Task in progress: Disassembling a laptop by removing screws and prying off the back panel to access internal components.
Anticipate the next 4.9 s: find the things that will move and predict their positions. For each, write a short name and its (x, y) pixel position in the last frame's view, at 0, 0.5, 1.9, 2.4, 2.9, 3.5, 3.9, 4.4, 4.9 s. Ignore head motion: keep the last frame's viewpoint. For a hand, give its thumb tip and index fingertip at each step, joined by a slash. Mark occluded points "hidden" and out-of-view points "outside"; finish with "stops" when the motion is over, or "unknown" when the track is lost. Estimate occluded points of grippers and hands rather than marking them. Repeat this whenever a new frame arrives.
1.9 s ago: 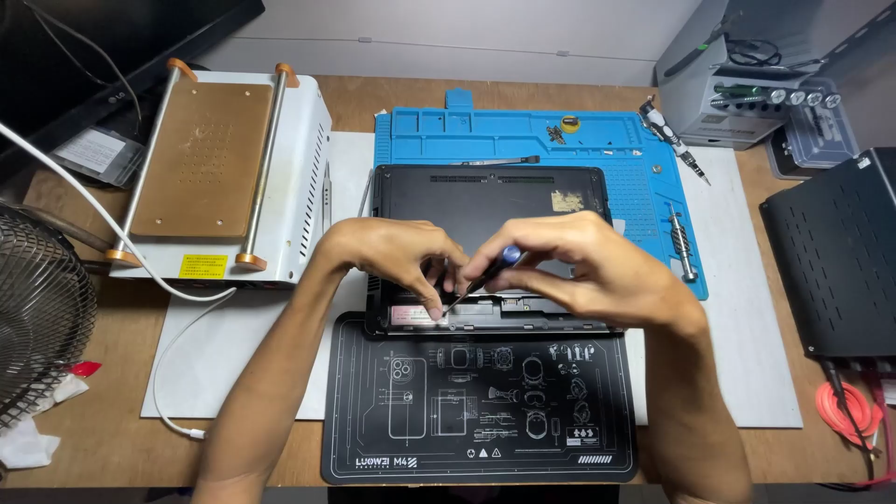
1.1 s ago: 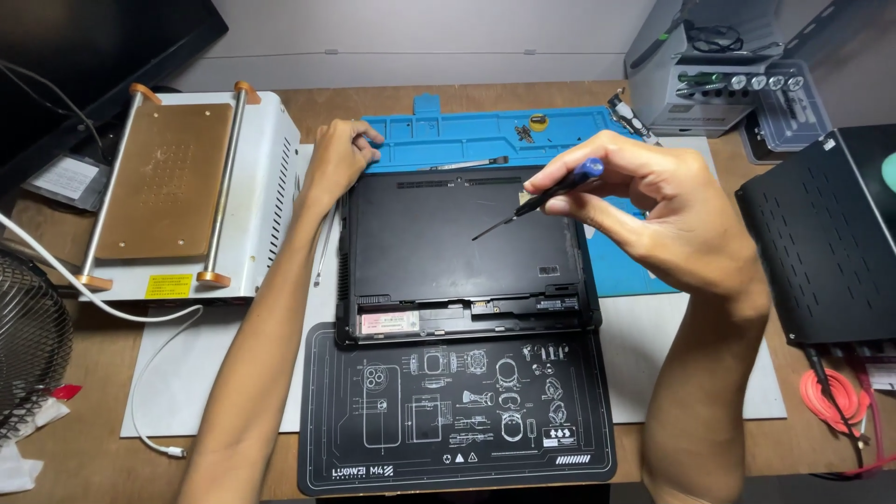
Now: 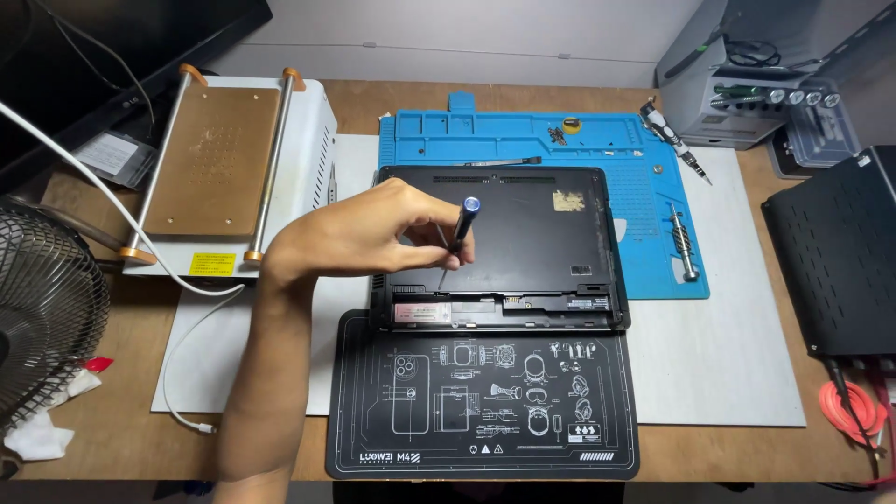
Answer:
black precision screwdriver with blue cap: (458, 241) (452, 254) (474, 276) (513, 278) (607, 305) (602, 306) (608, 306) (592, 310) (596, 302)
left hand: (457, 260)/(476, 258) (451, 269)/(464, 274) (471, 294)/(481, 300) (509, 289)/(524, 303) (599, 323)/(603, 317) (592, 328)/(610, 323) (595, 326)/(617, 321) (577, 338)/(599, 333) (582, 326)/(602, 319)

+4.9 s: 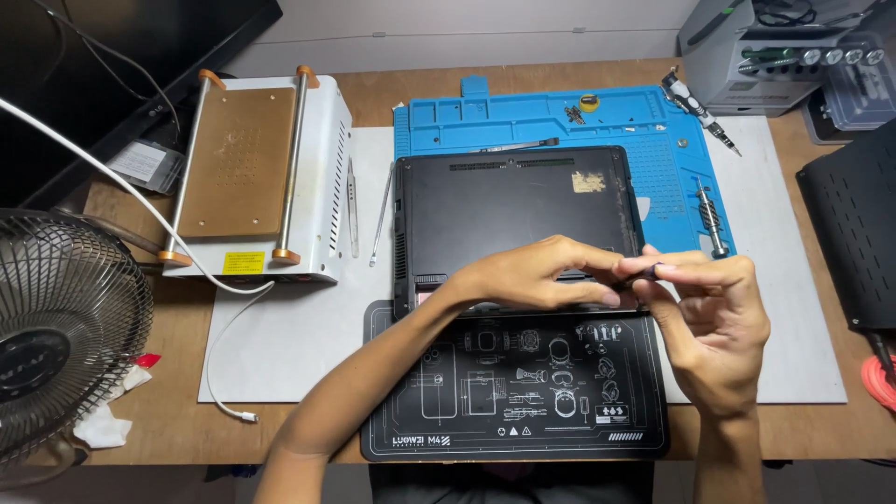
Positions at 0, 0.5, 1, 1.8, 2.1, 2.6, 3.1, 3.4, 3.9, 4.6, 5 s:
black precision screwdriver with blue cap: (630, 279) (627, 279) (622, 280) (624, 282) (626, 282) (634, 274) (691, 259) (741, 263) (781, 275) (684, 261) (678, 257)
left hand: (616, 303)/(635, 296) (624, 309)/(628, 302) (624, 309)/(600, 289) (622, 315)/(613, 287) (624, 305)/(604, 288) (563, 316)/(573, 297) (553, 258)/(544, 266) (445, 144)/(450, 155) (432, 134)/(435, 142) (634, 305)/(634, 264) (625, 309)/(638, 265)
right hand: (641, 291)/(669, 278) (635, 293)/(666, 277) (623, 296)/(667, 280) (631, 293)/(665, 270) (627, 299)/(674, 271) (648, 283)/(691, 257) (728, 259)/(806, 249) (774, 267)/(866, 253) (807, 276)/outside (646, 273)/(651, 246) (643, 269)/(649, 242)

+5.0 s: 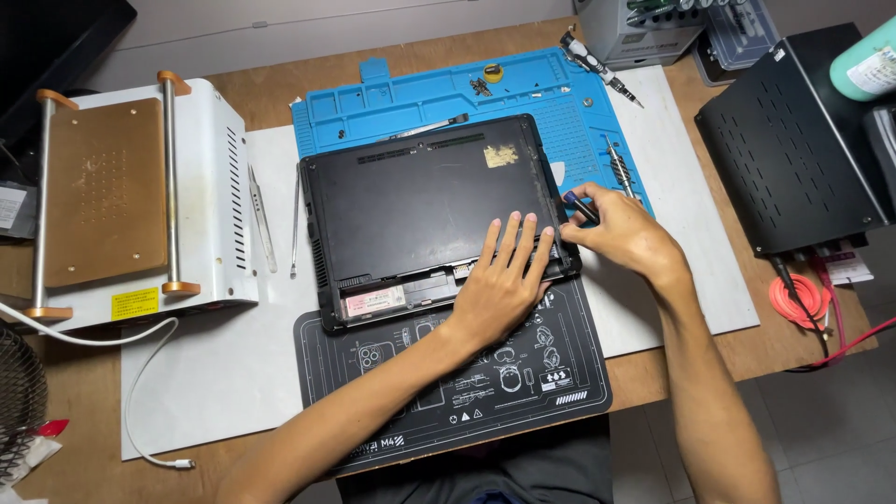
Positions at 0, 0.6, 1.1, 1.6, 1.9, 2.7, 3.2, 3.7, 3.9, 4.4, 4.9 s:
black precision screwdriver with blue cap: (591, 217) (584, 217) (595, 215) (626, 208) (628, 198) (567, 247) (558, 252) (555, 256) (551, 253) (552, 251) (560, 262)
black plastic drive bay filler: (556, 207) (558, 207) (566, 201) (587, 192) (577, 190) stops
left hand: (548, 277)/(551, 232) (543, 279)/(549, 235) (543, 278)/(551, 233) (544, 278)/(536, 223) (536, 268)/(527, 229) (487, 261)/(508, 242) (499, 265)/(518, 247) stops
right hand: (559, 234)/(563, 206) (561, 225)/(569, 191) (564, 221)/(573, 200) (601, 205)/(616, 190) (605, 209)/(615, 196) (560, 255)/(606, 245) (540, 261)/(599, 247) (550, 267)/(595, 248) (553, 262)/(587, 252) (569, 253)/(601, 239) (556, 260)/(605, 252)

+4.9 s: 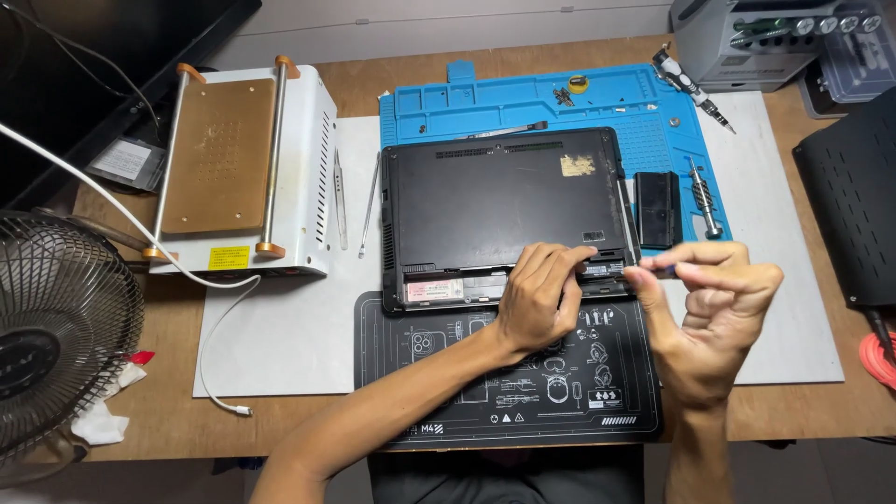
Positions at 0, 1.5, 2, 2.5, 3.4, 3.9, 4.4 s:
black precision screwdriver with blue cap: (641, 274) (635, 257) (734, 245) (780, 242) (780, 250) (745, 171) (696, 145)
left hand: (570, 276)/(590, 252) (564, 273)/(586, 257) (589, 275)/(588, 266) (534, 208)/(533, 209) (409, 115)/(409, 129) (469, 86)/(476, 90) (695, 173)/(689, 176)
right hand: (636, 273)/(693, 270) (640, 268)/(692, 244) (766, 237)/(859, 234) (817, 243)/outside (821, 249)/(839, 239) (751, 155)/(820, 109) (696, 141)/(708, 126)

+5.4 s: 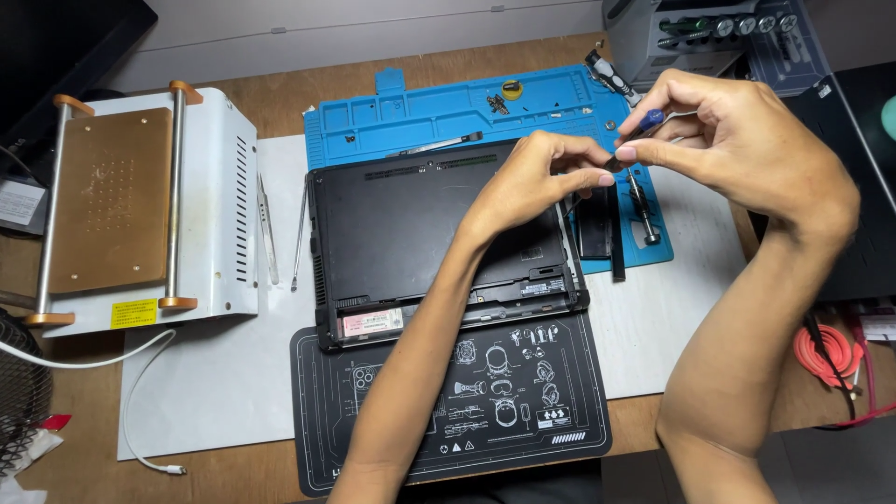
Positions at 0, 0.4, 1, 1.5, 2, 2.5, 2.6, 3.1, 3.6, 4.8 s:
black precision screwdriver with blue cap: (617, 158) (618, 160) (616, 165) (631, 169) (617, 158) (614, 165) (615, 168) (606, 169) stops
left hand: (615, 180)/(616, 177) (617, 179)/(619, 177) (606, 177)/(632, 164) (632, 186)/(628, 186) (617, 182)/(632, 172) (616, 187)/(622, 180) (622, 190)/(619, 181) (617, 189)/(635, 171) (610, 188)/(611, 181) (616, 194)/(592, 179)
right hand: (623, 156)/(628, 141) (624, 156)/(628, 140) (612, 163)/(665, 150) (635, 176)/(628, 167) (618, 166)/(627, 149) (628, 159)/(616, 157) (635, 159)/(615, 157) (629, 174)/(610, 152) (630, 168)/(606, 155) (621, 176)/(602, 170)

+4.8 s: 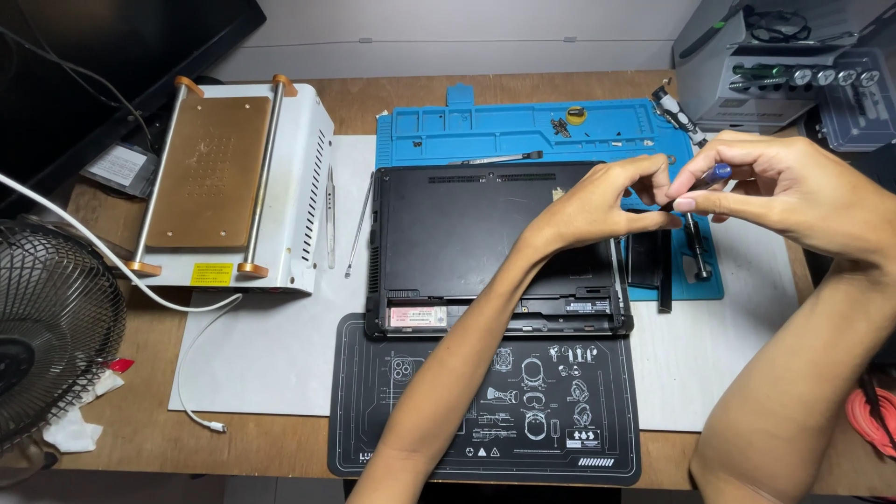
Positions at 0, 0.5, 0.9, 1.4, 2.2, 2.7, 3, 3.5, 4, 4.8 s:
black precision screwdriver with blue cap: (672, 202) (670, 203) (674, 202) (672, 202) (671, 200) (664, 200) (670, 202) (693, 185) (707, 163) (706, 151)
left hand: (680, 223)/(656, 207) (687, 222)/(653, 206) (687, 222)/(648, 209) (688, 221)/(648, 207) (667, 221)/(669, 213) (655, 242)/(641, 216) (626, 243)/(619, 223) (608, 216)/(606, 226) (616, 214)/(610, 215) (427, 143)/(428, 146)
right hand: (687, 207)/(668, 199) (683, 209)/(667, 199) (688, 210)/(673, 201) (687, 209)/(670, 200) (691, 205)/(669, 191) (681, 201)/(654, 193) (690, 199)/(666, 192) (722, 184)/(704, 160) (731, 159)/(720, 135) (728, 143)/(721, 120)

